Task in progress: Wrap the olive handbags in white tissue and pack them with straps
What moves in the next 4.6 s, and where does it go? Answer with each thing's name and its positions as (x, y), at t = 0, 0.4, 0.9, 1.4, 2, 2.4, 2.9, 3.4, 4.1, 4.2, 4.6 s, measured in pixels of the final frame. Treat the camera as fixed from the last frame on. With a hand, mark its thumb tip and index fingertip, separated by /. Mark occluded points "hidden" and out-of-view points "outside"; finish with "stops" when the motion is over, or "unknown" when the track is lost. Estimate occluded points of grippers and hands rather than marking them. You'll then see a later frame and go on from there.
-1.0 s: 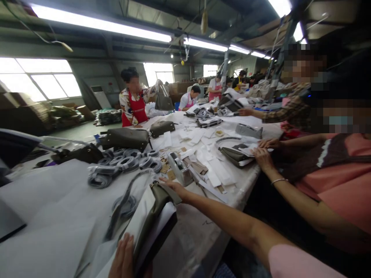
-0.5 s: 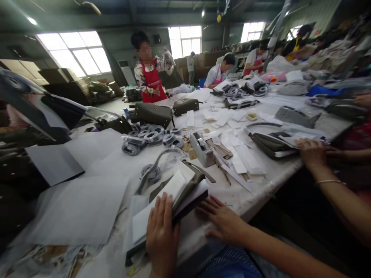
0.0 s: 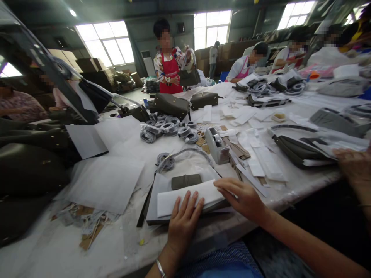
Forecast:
olive handbag with white padding: (187, 196) (188, 196) (181, 199) (180, 192) stops
narrow white tissue strip: (220, 238) (220, 238) (220, 238) (220, 238) (204, 187) (207, 188) (209, 193) (203, 187) (204, 190) (203, 191) (211, 204)
left hand: (197, 214)/(203, 201) (197, 215)/(203, 203) (186, 214)/(197, 201) (187, 207)/(196, 194) (186, 205)/(194, 192) (195, 213)/(195, 188) (203, 207)/(202, 192) (206, 207)/(205, 193) stops
right hand: (222, 190)/(214, 187) (197, 164)/(199, 160) (197, 163)/(195, 152) (216, 196)/(203, 193) (217, 213)/(205, 209) (218, 216)/(207, 210) (220, 225)/(211, 218) (213, 207)/(206, 195) (196, 180)/(195, 178) (203, 184)/(196, 179) (232, 232)/(219, 225)

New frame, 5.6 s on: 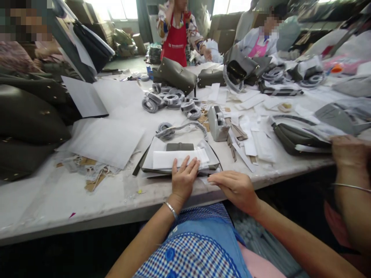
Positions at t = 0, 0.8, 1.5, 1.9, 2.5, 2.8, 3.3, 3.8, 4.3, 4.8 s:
narrow white tissue strip: (205, 171) (201, 161) (202, 159) (202, 161) stops
piece of clear tape: hidden hidden hidden (221, 117) (227, 137) (230, 133) (230, 140) (198, 158) (199, 160) (200, 160)
right hand: (215, 181)/(207, 182) (198, 155)/(200, 155) (221, 114)/(220, 118) (222, 108)/(220, 112) (227, 134)/(228, 138) (231, 133)/(230, 135) (233, 144)/(229, 144) (202, 160)/(203, 159) (201, 163)/(200, 160) (200, 160)/(199, 153)

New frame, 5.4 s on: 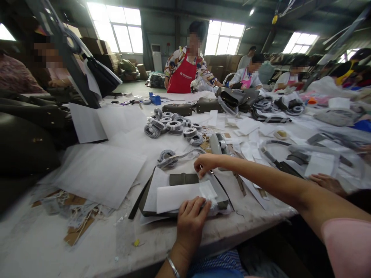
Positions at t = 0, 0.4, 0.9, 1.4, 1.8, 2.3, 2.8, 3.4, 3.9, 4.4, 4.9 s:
olive handbag with white padding: (183, 193) (184, 192) (185, 193) (189, 187) (190, 185) (184, 186) (184, 183) (185, 183) (185, 182) (180, 177) (174, 171)
narrow white tissue strip: (210, 197) (211, 197) (212, 197) (214, 181) (217, 182) (207, 173) (208, 172) (209, 172) (207, 169) (199, 162) (187, 158)
narrow white tissue strip: hidden hidden hidden hidden hidden (274, 178) (270, 178) (270, 186) (238, 231) (228, 225) (214, 213)
left hand: (207, 210)/(211, 202) (206, 209)/(211, 202) (206, 210)/(213, 203) (176, 212)/(187, 197) (172, 209)/(183, 196) (178, 211)/(175, 195) (172, 207)/(175, 196) (174, 206)/(177, 193) (173, 207)/(173, 192) (167, 205)/(161, 188) (160, 204)/(151, 188)
right hand: (199, 176)/(198, 172) (203, 194)/(193, 173) (205, 177)/(200, 173) (227, 194)/(214, 185) (208, 214)/(210, 210) (193, 221)/(188, 192) (260, 181)/(254, 177) (261, 182)/(254, 182) (244, 211)/(240, 201) (231, 186)/(233, 173) (189, 169)/(189, 154)

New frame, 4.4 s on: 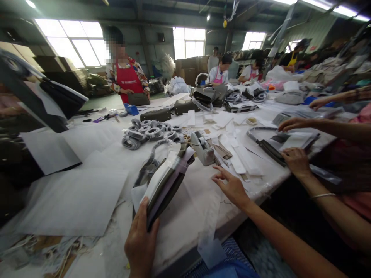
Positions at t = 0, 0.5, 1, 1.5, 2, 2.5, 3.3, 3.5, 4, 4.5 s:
olive handbag with white padding: (163, 183) (156, 179) (164, 167) (191, 197) (194, 204) (194, 202) (198, 198) stops
narrow white tissue strip: (179, 164) (167, 162) (171, 148) (215, 189) (223, 202) (222, 198) (219, 190) (220, 194) (220, 193) (219, 190)
narrow white tissue strip: (211, 216) (199, 209) (197, 232) (185, 271) (166, 189) (161, 188) (159, 213) (169, 234) (173, 234) (176, 235)
left hand: (154, 215)/(144, 200) (147, 216)/(133, 202) (154, 206)/(141, 192) (175, 232)/(183, 218) (178, 239)/(188, 225) (184, 237)/(193, 220) (184, 237)/(192, 220) (187, 240)/(190, 221) (183, 239)/(181, 225) (182, 239)/(186, 223)
right hand: (214, 178)/(213, 166) (174, 172)/(171, 157) (176, 225)/(174, 197) (196, 247)/(185, 244) (167, 178)/(175, 183) (166, 177)/(171, 180) (174, 210)/(170, 208) (186, 226)/(181, 232) (194, 241)/(188, 249) (186, 206)/(179, 200)

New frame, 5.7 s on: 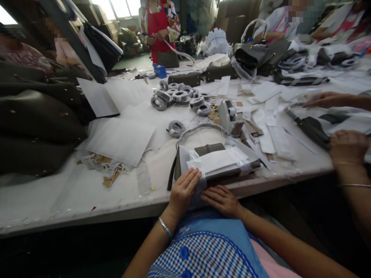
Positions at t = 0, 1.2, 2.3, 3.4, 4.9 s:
narrow white tissue strip: (198, 176) (202, 188) (196, 178) (199, 174) (196, 168)
left hand: (196, 184)/(202, 173) (196, 184)/(202, 174) (195, 183)/(202, 173) (195, 182)/(200, 175) (186, 180)/(196, 167)
right hand: (211, 201)/(200, 198) (211, 193)/(208, 185) (214, 201)/(203, 200) (200, 165)/(200, 167) unknown

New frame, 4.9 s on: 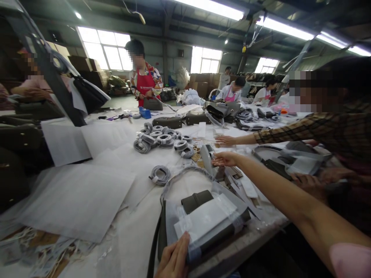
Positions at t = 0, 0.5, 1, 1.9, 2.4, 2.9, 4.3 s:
narrow white tissue strip: (231, 212) (231, 212) (231, 216) (230, 223) (228, 221) (228, 217) (238, 222)
narrow white tissue strip: (187, 236) (189, 234) (189, 237) (189, 242) (189, 246) (189, 239) (191, 243)
piece of clear tape: hidden (226, 178) (232, 178) (185, 232) (186, 231) (183, 222) hidden

